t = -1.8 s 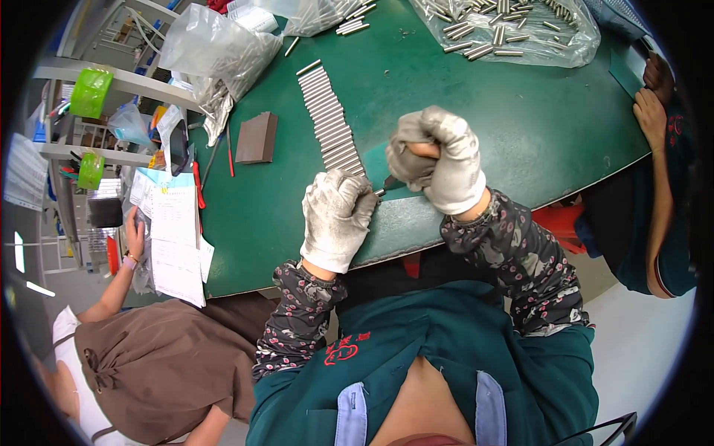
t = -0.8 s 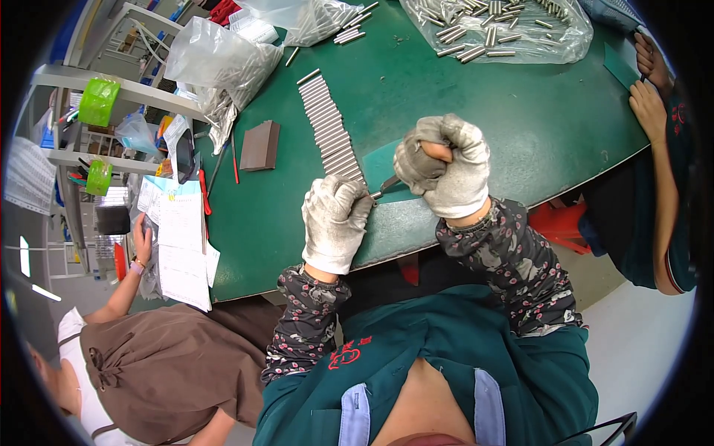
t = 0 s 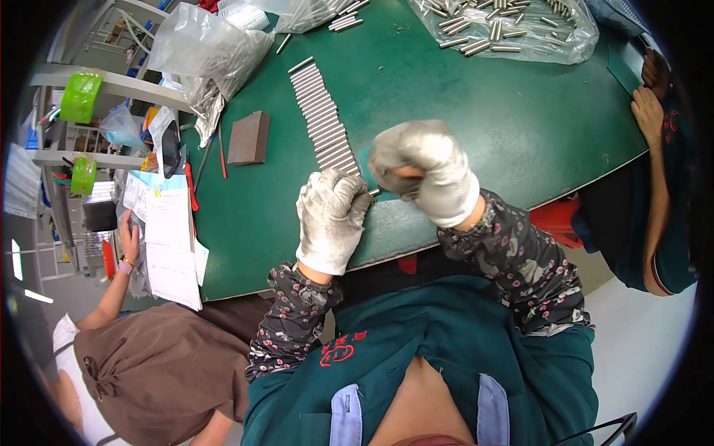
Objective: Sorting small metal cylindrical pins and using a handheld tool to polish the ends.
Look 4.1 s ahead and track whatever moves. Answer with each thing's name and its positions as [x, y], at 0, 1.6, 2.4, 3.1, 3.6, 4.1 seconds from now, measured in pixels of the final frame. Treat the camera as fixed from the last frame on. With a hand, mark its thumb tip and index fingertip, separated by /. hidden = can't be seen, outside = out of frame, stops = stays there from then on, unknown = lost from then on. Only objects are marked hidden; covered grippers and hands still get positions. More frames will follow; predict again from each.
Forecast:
right hand: [394, 143]/[397, 172] [454, 114]/[443, 158] [438, 109]/[432, 156] [448, 112]/[438, 152] [453, 113]/[441, 156] [426, 127]/[423, 174]

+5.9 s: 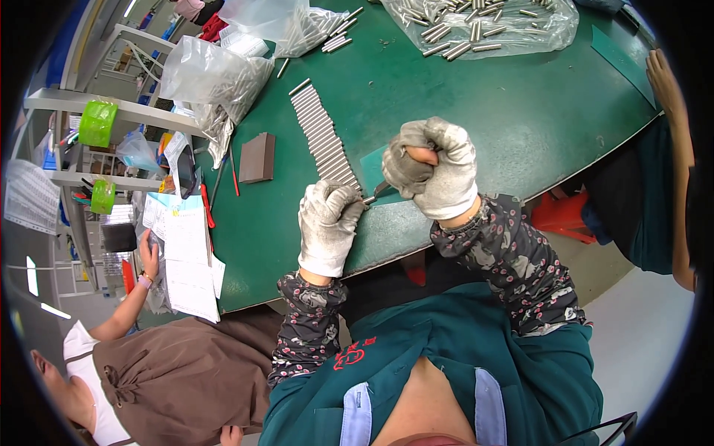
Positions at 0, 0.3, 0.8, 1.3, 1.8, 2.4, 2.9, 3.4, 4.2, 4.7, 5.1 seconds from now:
small metal cylindrical pin: hidden [370, 201] [370, 201] [368, 208] [366, 216] stops
right hand: [431, 118]/[423, 160] [425, 127]/[424, 173] [405, 145]/[390, 174] [429, 111]/[429, 155] [434, 109]/[434, 156] [433, 112]/[434, 159] [433, 119]/[431, 164] [437, 121]/[431, 168] [368, 179]/[381, 196] [428, 115]/[428, 161] [434, 117]/[430, 165]

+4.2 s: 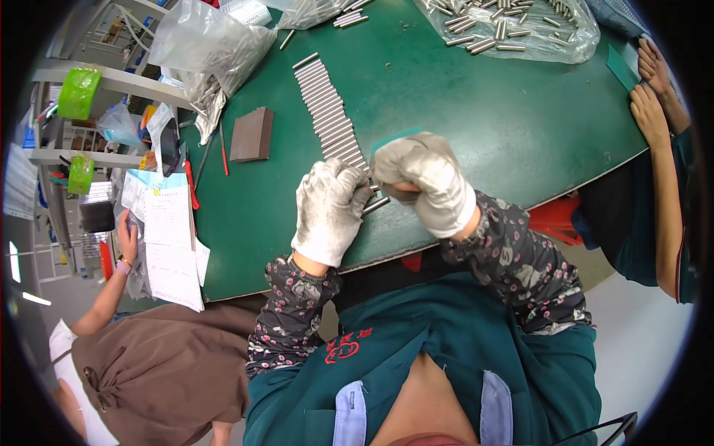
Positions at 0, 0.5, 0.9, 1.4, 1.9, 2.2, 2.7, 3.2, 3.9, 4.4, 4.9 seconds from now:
handheld deburring tool with dark tip: [396, 178] [398, 178] [396, 176] [396, 178] [394, 181] [400, 177] [402, 163] [399, 169] [397, 180] [396, 179] [395, 186]
right hand: [396, 171]/[400, 188] [455, 109]/[448, 156] [462, 113]/[450, 161] [463, 116]/[446, 159] [428, 145]/[409, 180] [463, 114]/[447, 156] [420, 110]/[405, 131] [429, 86]/[415, 127] [441, 111]/[422, 149] [449, 112]/[431, 153] [397, 143]/[411, 181]

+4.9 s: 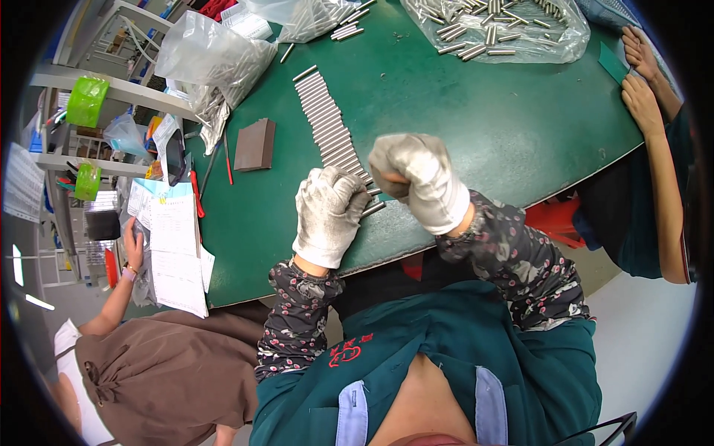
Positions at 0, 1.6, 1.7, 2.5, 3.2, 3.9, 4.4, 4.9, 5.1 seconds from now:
handheld deburring tool with dark tip: [388, 187] [386, 177] [386, 177] [378, 177] [395, 168] [385, 178] stops
small metal cylindrical pin: hidden [372, 186] [372, 186] [370, 185] [366, 188] [371, 187] [372, 189] [371, 202] [371, 202]
right hand: [387, 147]/[405, 183] [421, 101]/[425, 151] [420, 101]/[425, 151] [395, 136]/[384, 163] [448, 97]/[444, 148] [429, 103]/[427, 157] [428, 101]/[430, 155] [428, 97]/[428, 154] [437, 98]/[433, 155]

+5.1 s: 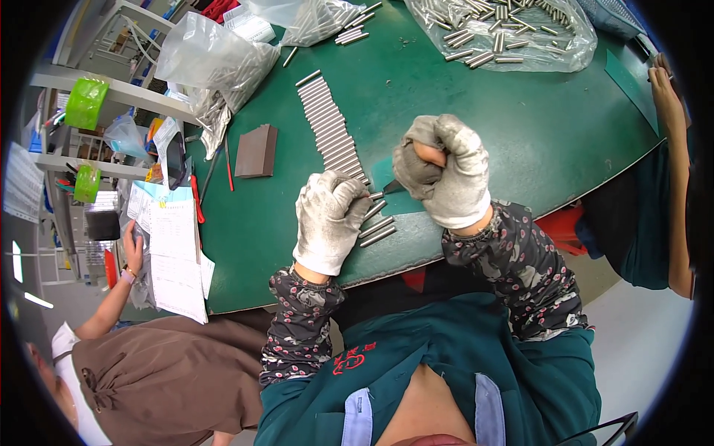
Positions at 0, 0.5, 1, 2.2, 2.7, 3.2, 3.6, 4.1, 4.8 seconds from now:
small metal cylindrical pin: [376, 196] [375, 197] [379, 199] [375, 196] [373, 213] stops
right hand: [445, 108]/[439, 167] [446, 108]/[440, 167] [412, 144]/[412, 182] [432, 115]/[428, 168] [430, 119]/[417, 160] [438, 111]/[433, 164] [445, 108]/[438, 166] [378, 174]/[365, 178] [446, 114]/[434, 165]

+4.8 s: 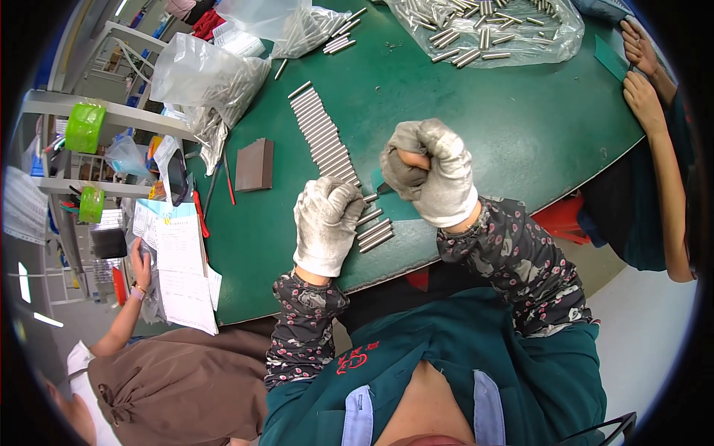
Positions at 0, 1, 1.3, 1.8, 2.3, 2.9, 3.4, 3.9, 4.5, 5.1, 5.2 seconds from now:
right hand: [429, 117]/[423, 168] [431, 112]/[429, 162] [434, 104]/[432, 159] [435, 110]/[431, 163] [381, 149]/[392, 185] [424, 122]/[419, 165] [428, 112]/[427, 167] [421, 125]/[415, 169] [420, 118]/[420, 171] [416, 120]/[413, 168] [426, 111]/[425, 165]

